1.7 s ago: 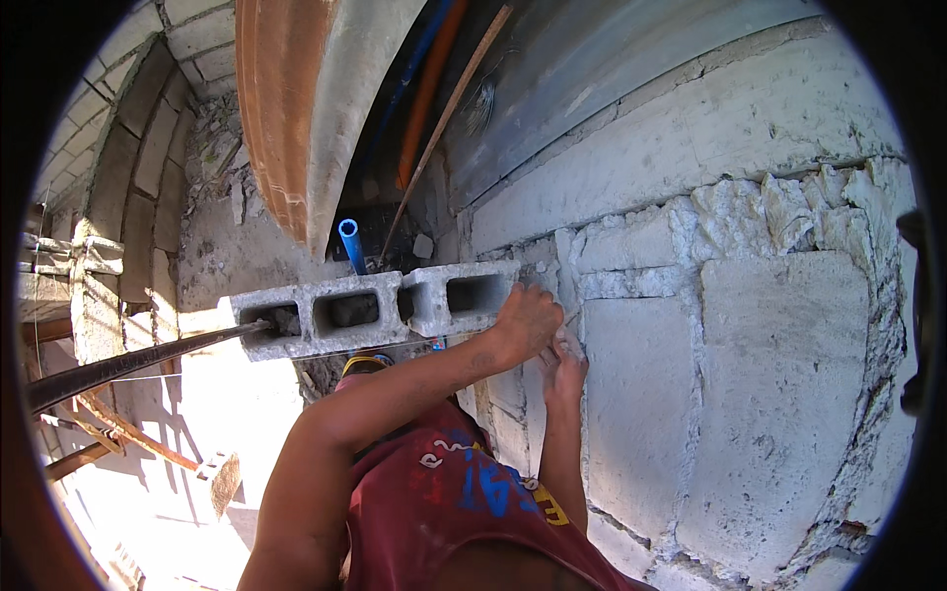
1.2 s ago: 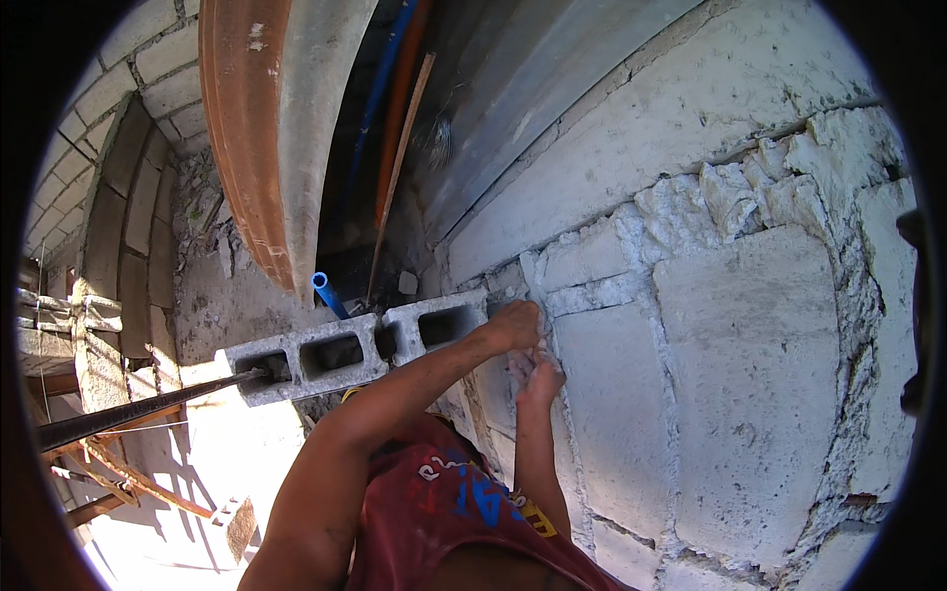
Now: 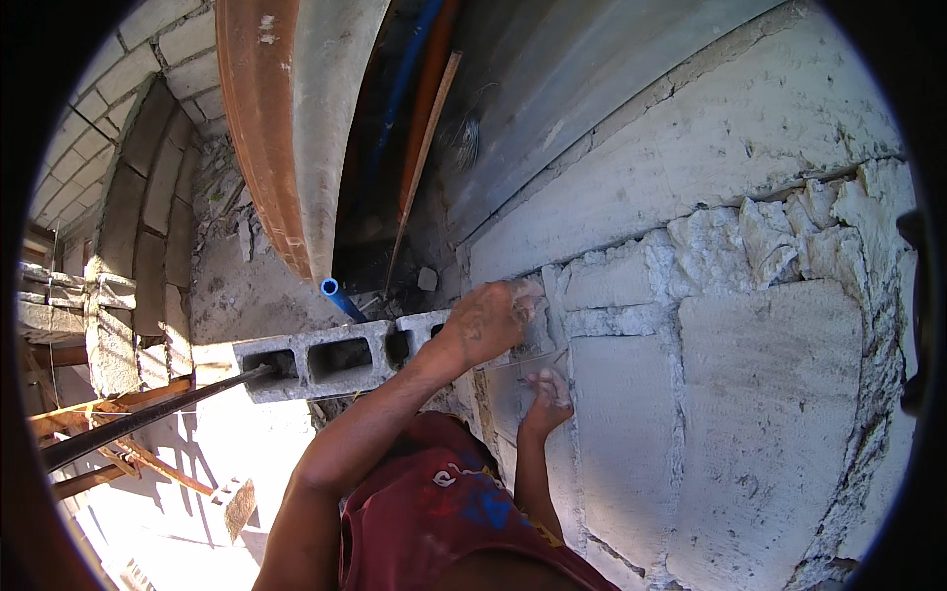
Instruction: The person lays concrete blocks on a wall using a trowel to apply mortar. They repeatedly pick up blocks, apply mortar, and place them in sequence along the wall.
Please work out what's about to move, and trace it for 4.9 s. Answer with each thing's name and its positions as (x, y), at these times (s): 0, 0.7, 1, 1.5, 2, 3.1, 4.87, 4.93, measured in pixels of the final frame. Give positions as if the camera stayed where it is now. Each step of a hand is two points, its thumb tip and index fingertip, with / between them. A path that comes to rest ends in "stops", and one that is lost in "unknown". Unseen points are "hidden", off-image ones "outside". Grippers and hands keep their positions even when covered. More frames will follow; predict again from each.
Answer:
short hollow concrete block: (423, 334) (454, 339) (453, 342) (451, 340) (445, 344) (441, 322) stops
left hand: (523, 317)/(526, 301) (463, 316)/(462, 295) (433, 336)/(427, 314) (427, 330)/(421, 320) (432, 333)/(415, 321) (518, 309)/(511, 295) (342, 502)/(344, 508) (355, 500)/(349, 499)
right hand: (541, 378)/(542, 372) (550, 356)/(551, 323) (495, 278)/(503, 254) (475, 322)/(478, 299) (462, 292)/(469, 288) (531, 328)/(531, 311) (387, 444)/(395, 446) (350, 441)/(358, 442)

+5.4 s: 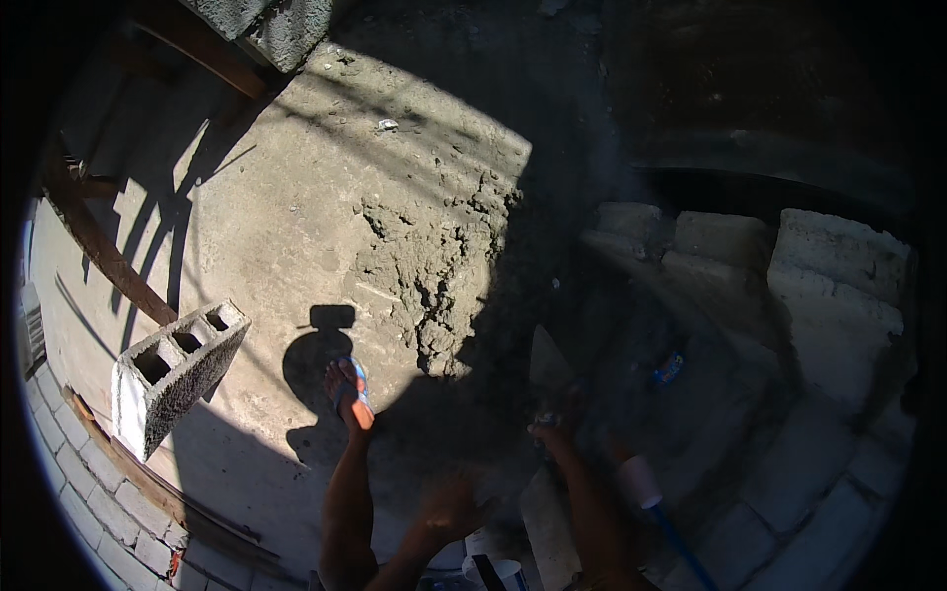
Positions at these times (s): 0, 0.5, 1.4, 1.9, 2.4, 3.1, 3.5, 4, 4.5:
metal masonry trowel: (549, 377) (517, 370) (508, 429) (439, 375) (364, 475) (364, 475) (364, 475) (364, 475) (360, 462)
white plastic bucket: (491, 570) (491, 570) (491, 570) (491, 570) (491, 570) (480, 505) (464, 445) (473, 545) (477, 571)
left hand: (492, 494)/(484, 475) (496, 463)/(490, 450) (460, 455)/(448, 435) (427, 485)/(423, 476) (443, 523)/(436, 517) (435, 506)/(440, 502) (425, 492)/(427, 480) (411, 501)/(414, 491) outside/(440, 588)
right hand: (525, 417)/(532, 418) (505, 394)/(512, 388) (487, 465)/(490, 468) (418, 406)/(440, 402) (441, 542)/(452, 559) (461, 539)/(468, 528) (447, 485)/(448, 476) (446, 557)/(454, 559) (409, 510)/(417, 515)

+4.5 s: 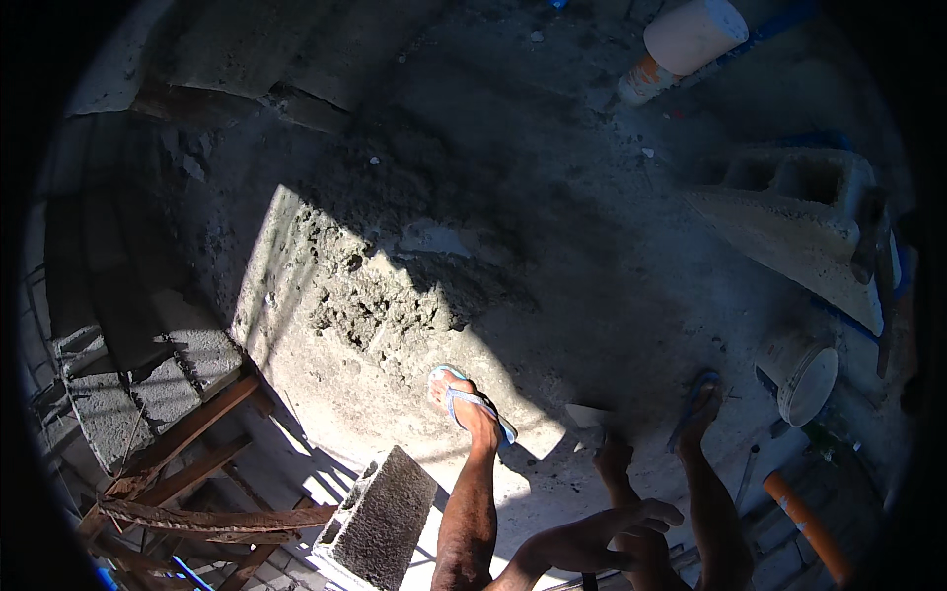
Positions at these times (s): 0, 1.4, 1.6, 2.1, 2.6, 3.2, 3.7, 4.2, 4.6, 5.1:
metal masonry trowel: (589, 423) (454, 298) (370, 234) (445, 240) (476, 282) (529, 289) (424, 302) (429, 303) (430, 312) (442, 282)
left hand: (643, 561)/(672, 519) (455, 381)/(452, 377) (479, 382)/(469, 373) (355, 407)/(367, 394) (398, 409)/(422, 401) (411, 434)/(433, 421) (363, 426)/(378, 416) (372, 452)/(382, 441) (363, 446)/(375, 435) (371, 433)/(387, 417)
right hand: (682, 402)/(698, 395) (470, 320)/(471, 320) (408, 260)/(411, 251) (538, 257)/(527, 238) (529, 302)/(525, 273) (556, 333)/(570, 303) (465, 336)/(466, 325) (499, 315)/(477, 290) (499, 313)/(492, 300) (532, 289)/(517, 261)

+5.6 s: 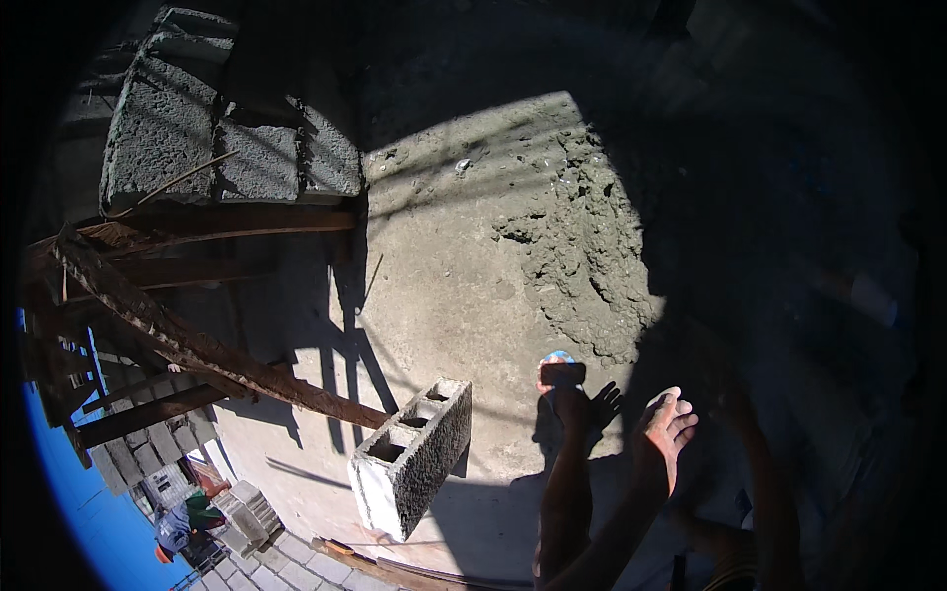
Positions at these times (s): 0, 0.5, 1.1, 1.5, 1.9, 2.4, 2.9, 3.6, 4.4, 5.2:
metal masonry trowel: (679, 298) (671, 296) (657, 310) (659, 292) (635, 298) (642, 294) (646, 291) hidden hidden hidden
left hand: (667, 400)/(675, 391) (650, 407)/(657, 402) (645, 409)/(654, 403) (645, 399)/(654, 393) (649, 404)/(656, 397) (626, 400)/(633, 394) (618, 399)/(626, 390) unknown
right hand: (696, 400)/(698, 381) (658, 336)/(666, 325) (657, 380)/(664, 379) (650, 314)/(653, 330) (626, 337)/(636, 334) (649, 336)/(660, 338) (632, 316)/(639, 321) unknown

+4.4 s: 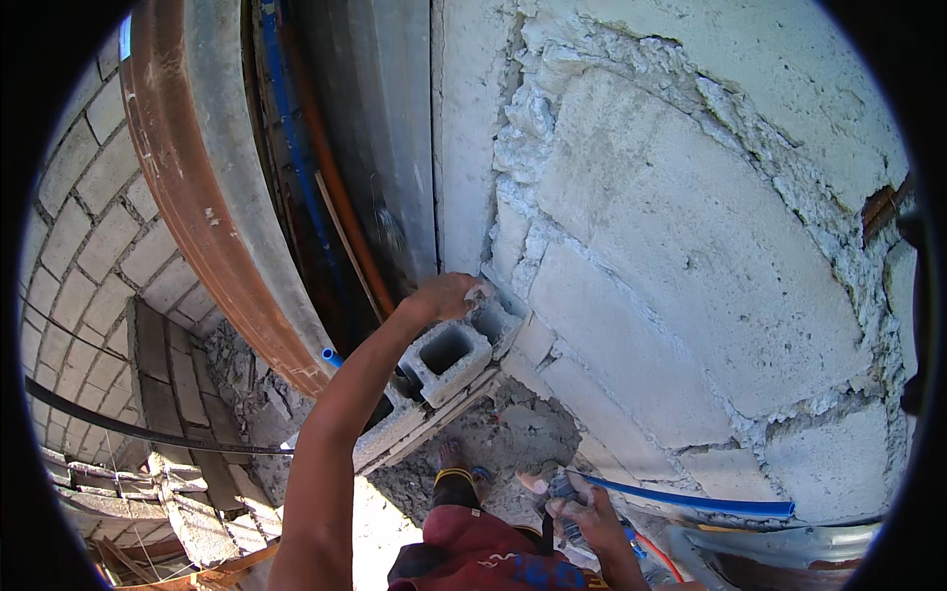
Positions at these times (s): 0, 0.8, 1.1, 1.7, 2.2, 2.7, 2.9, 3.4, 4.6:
metal masonry trowel: (545, 451) (533, 328) (519, 308) (506, 284) (538, 311) (521, 356) (522, 351) (526, 336) (530, 320)
small concrete block fragment: (479, 297) (500, 337) (496, 329) hidden hidden hidden hidden hidden hidden
left hand: (470, 306)/(482, 294) (483, 332)/(500, 324) (482, 327)/(490, 323) (481, 321)/(489, 318) (480, 321)/(486, 316) (476, 319)/(490, 313) (473, 314)/(489, 311) (476, 320)/(485, 309) (477, 323)/(483, 313)
right hand: (556, 505)/(552, 491) (549, 368)/(543, 378) (532, 326)/(534, 342) (503, 283)/(509, 307) (542, 360)/(560, 365) (547, 441)/(545, 395) (542, 436)/(546, 395) (536, 420)/(542, 384) (533, 397)/(547, 360)

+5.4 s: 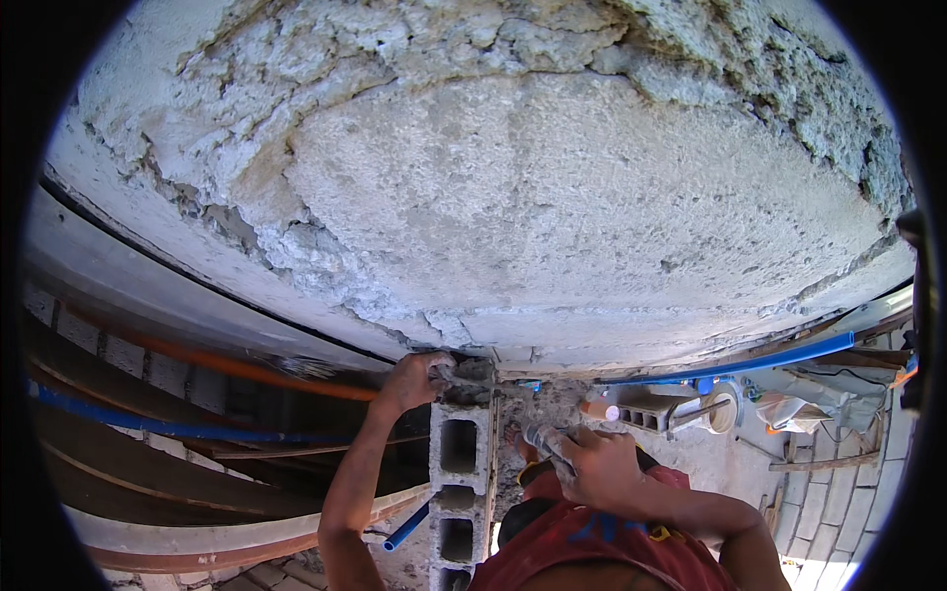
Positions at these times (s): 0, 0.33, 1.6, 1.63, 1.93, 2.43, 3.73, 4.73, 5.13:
metal masonry trowel: (496, 402) (578, 360) (629, 433) (629, 431) (632, 426) (635, 423) (625, 424) (549, 401) (548, 409)
left hand: (447, 387)/(451, 363) (447, 381)/(454, 358) (451, 388)/(461, 367) (451, 388)/(460, 367) (454, 379)/(466, 356) (453, 378)/(468, 356) (452, 381)/(464, 363) (456, 379)/(469, 359) (454, 378)/(471, 354)
right hand: (563, 472)/(552, 432) (639, 456)/(642, 418) (649, 465)/(653, 453) (649, 464)/(653, 453) (650, 457)/(654, 447) (654, 451)/(659, 441) (648, 450)/(651, 441) (564, 430)/(557, 433) (555, 434)/(548, 438)

